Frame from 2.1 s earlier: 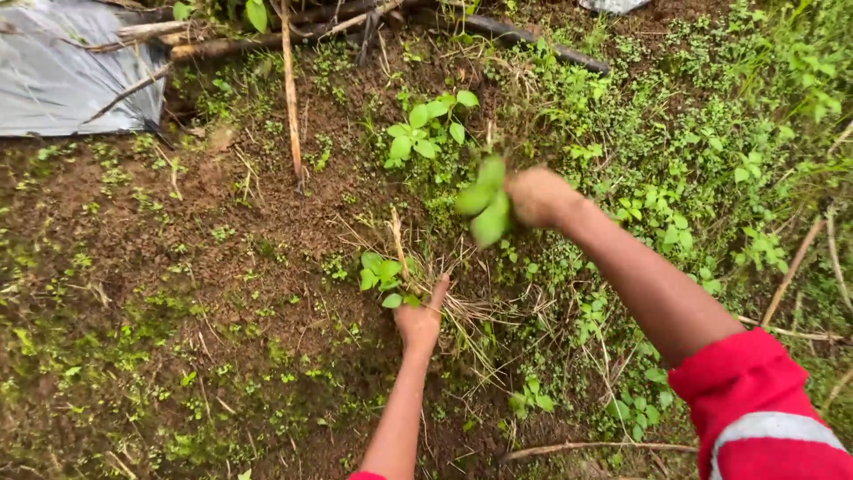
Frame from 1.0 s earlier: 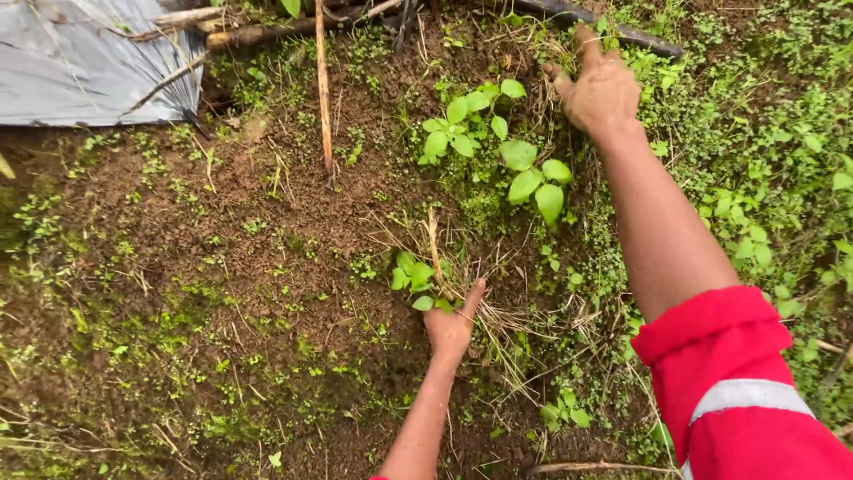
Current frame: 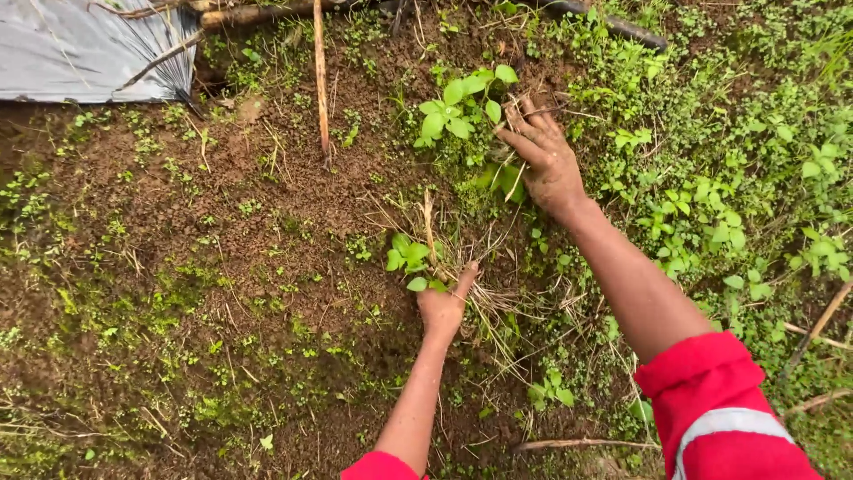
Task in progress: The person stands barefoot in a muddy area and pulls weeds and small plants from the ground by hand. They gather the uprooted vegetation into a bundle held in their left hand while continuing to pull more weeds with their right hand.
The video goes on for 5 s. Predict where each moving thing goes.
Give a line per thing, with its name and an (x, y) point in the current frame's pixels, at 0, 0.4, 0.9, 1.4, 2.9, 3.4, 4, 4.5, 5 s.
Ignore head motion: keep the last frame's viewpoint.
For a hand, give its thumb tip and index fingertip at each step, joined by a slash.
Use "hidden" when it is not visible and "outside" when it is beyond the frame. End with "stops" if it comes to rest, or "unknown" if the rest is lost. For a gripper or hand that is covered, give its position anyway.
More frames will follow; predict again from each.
bundle of weeds and dry grass: (432, 261) (432, 260) (433, 253) (433, 258) (439, 256) (436, 257) (501, 313) (527, 322) (499, 350)
weed with large oval leaves: (507, 180) (502, 215) (558, 160) (509, 132) (415, 223) (380, 142) hidden hidden hidden
left hand: (476, 278)/(450, 286) (478, 283)/(446, 282) (475, 270)/(458, 290) (478, 273)/(457, 295) (481, 282)/(464, 298) (478, 277)/(464, 303) (501, 301)/(483, 269) (513, 339)/(526, 300) (528, 379)/(507, 379)
right hand: (499, 162)/(496, 131) (524, 206)/(506, 196) (559, 196)/(535, 177) (511, 115)/(514, 106) (447, 205)/(432, 198) (415, 137)/(401, 132) (509, 307)/(494, 292) (545, 268)/(539, 261) (544, 350)/(541, 348)

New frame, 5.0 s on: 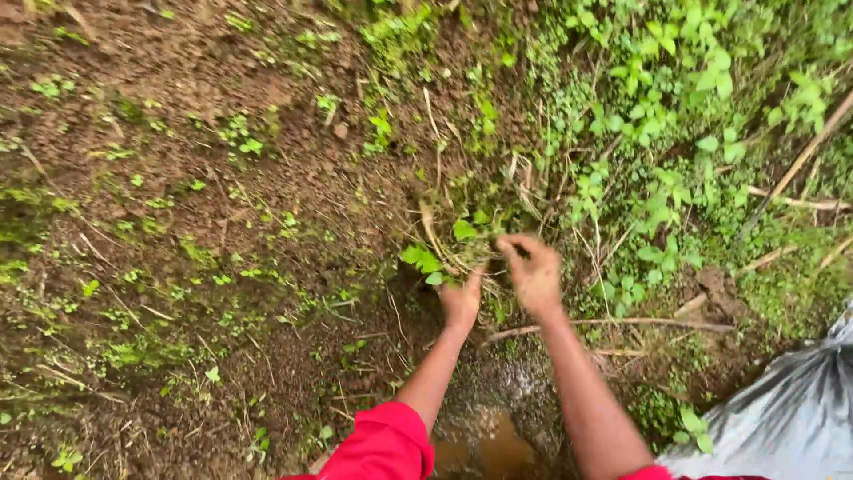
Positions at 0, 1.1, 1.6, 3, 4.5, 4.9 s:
bundle of weeds and dry grass: (453, 249) (377, 334) (353, 355) (473, 307) stops
left hand: (484, 275)/(464, 278) (401, 334)/(374, 366) (385, 361)/(370, 391) (485, 321)/(446, 314) (487, 320)/(451, 321) (486, 320)/(451, 321)
right hand: (497, 243)/(492, 242) (480, 312)/(481, 309) (429, 345)/(430, 326) (611, 286)/(626, 290) (578, 288)/(586, 277) (635, 265)/(649, 262)

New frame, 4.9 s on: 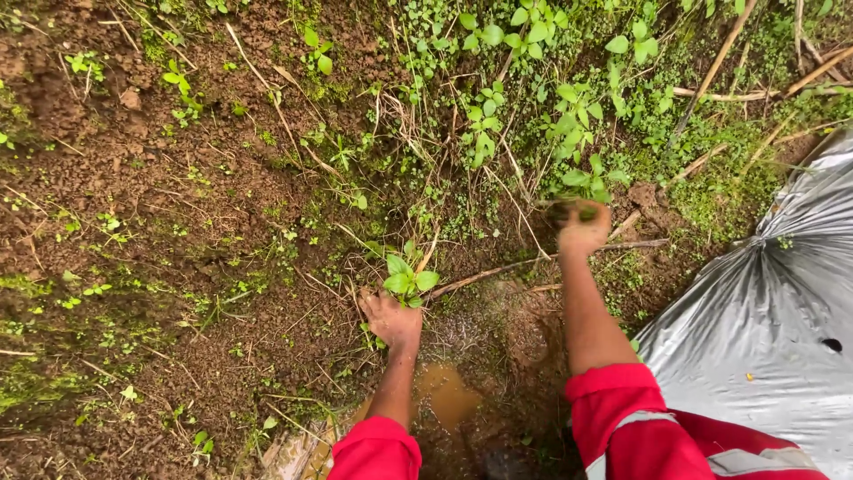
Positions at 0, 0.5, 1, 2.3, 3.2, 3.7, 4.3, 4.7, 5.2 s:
bundle of weeds and dry grass: (408, 277) (409, 281) (411, 282) (411, 281) (399, 279) (405, 280) (383, 284) (393, 263) (395, 268)
small weed with pointed leaves: (593, 180) (579, 199) (569, 165) (461, 231) hidden hidden hidden hidden hidden
right hand: (569, 202)/(583, 196) (583, 208)/(578, 210) (529, 188)/(550, 175) (455, 240)/(462, 224) (431, 206)/(452, 192) (538, 216)/(544, 214) (396, 284)/(393, 272) (497, 186)/(523, 176) (549, 174)/(549, 175)

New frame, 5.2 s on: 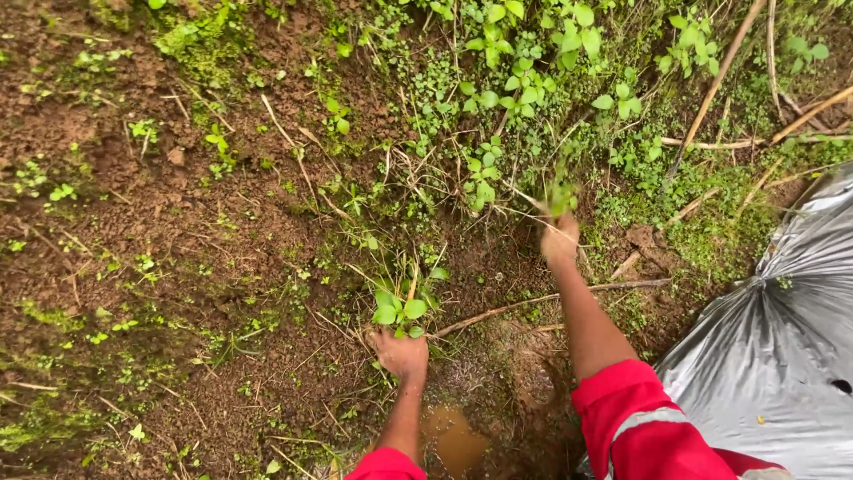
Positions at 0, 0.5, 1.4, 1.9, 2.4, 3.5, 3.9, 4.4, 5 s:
left hand: (420, 323)/(387, 327) (417, 321)/(387, 330) (415, 318)/(395, 331) (423, 324)/(393, 332) (419, 323)/(393, 331) (416, 323)/(386, 327) (418, 318)/(388, 324) (418, 319)/(391, 326) (443, 312)/(383, 317)
right hand: (547, 217)/(547, 218) (533, 210)/(554, 191) (527, 200)/(530, 201) (512, 172)/(528, 157) (461, 172)/(483, 140) (434, 308)/(441, 304) (454, 218)/(471, 224) (440, 298)/(448, 305) (405, 213)/(437, 207)

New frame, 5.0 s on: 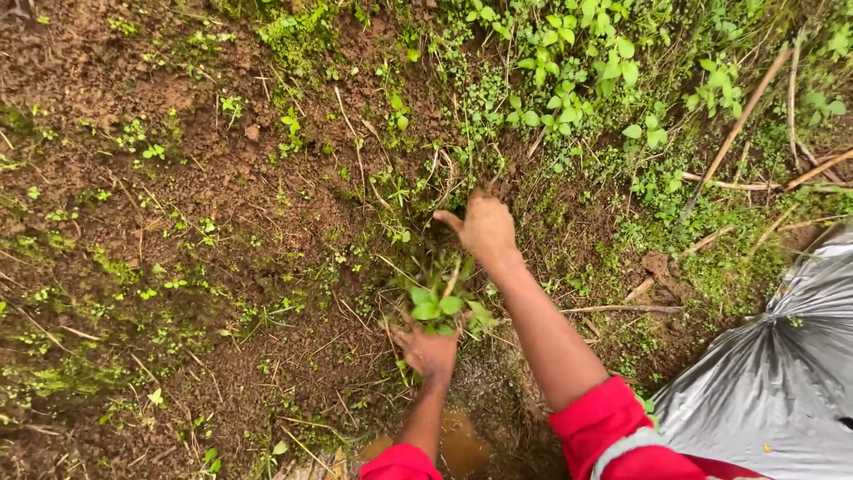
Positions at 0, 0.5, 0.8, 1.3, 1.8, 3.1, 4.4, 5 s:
bundle of weeds and dry grass: (439, 304) (442, 295) (419, 280) (406, 260) (402, 265) (484, 163) (466, 331) (483, 340)
long thin brown stick: (576, 311) (576, 311) (576, 311) (576, 311) (576, 311) (576, 311) (576, 311) (594, 313)
left hand: (466, 313)/(407, 313) (422, 333)/(412, 316) (384, 280)/(412, 263) (367, 241)/(401, 236) (363, 234)/(416, 218) (425, 143)/(459, 121) (454, 325)/(479, 316) (478, 312)/(513, 293)
right hand: (442, 215)/(471, 213) (468, 141)/(502, 105) (484, 139)/(468, 130) (440, 160)/(436, 137) (420, 246)/(411, 227) (546, 129)/(547, 128) (540, 245)/(533, 232) (532, 333)/(525, 315)

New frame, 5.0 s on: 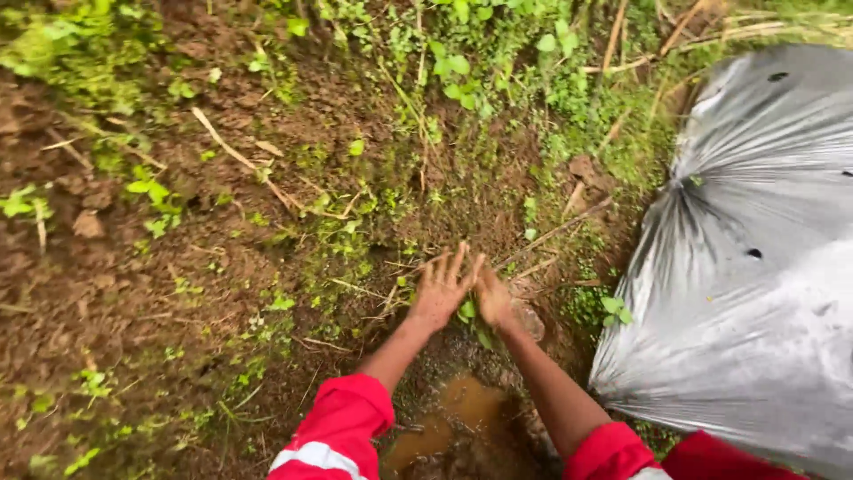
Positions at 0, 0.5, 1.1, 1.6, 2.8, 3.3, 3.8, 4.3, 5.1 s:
bundle of weeds and dry grass: (460, 304) (482, 315) (499, 331) (518, 325) (500, 346) (510, 336) (522, 335) (522, 344) (513, 329)
long thin brown stick: (549, 235) hidden hidden (647, 241) (597, 276) (597, 276) (597, 276) (597, 276) hidden
small round-leaved weed: hidden hidden (621, 307) (621, 307) (616, 315) (610, 316) (603, 317) (596, 318) hidden
left hand: (448, 284)/(481, 256) (460, 320)/(481, 295) (483, 337)/(490, 306) (499, 322)/(522, 268) (477, 322)/(507, 324) (487, 339)/(520, 317) (503, 322)/(541, 299) (505, 329)/(530, 333) (508, 318)/(513, 310)
right hand: (496, 273)/(484, 257) (523, 225)/(524, 209) (544, 273)/(534, 270) (524, 276)/(518, 262) (586, 305)/(599, 306) (565, 293)/(549, 274) (590, 293)/(588, 283) (576, 292)/(580, 284) (587, 318)/(586, 299)

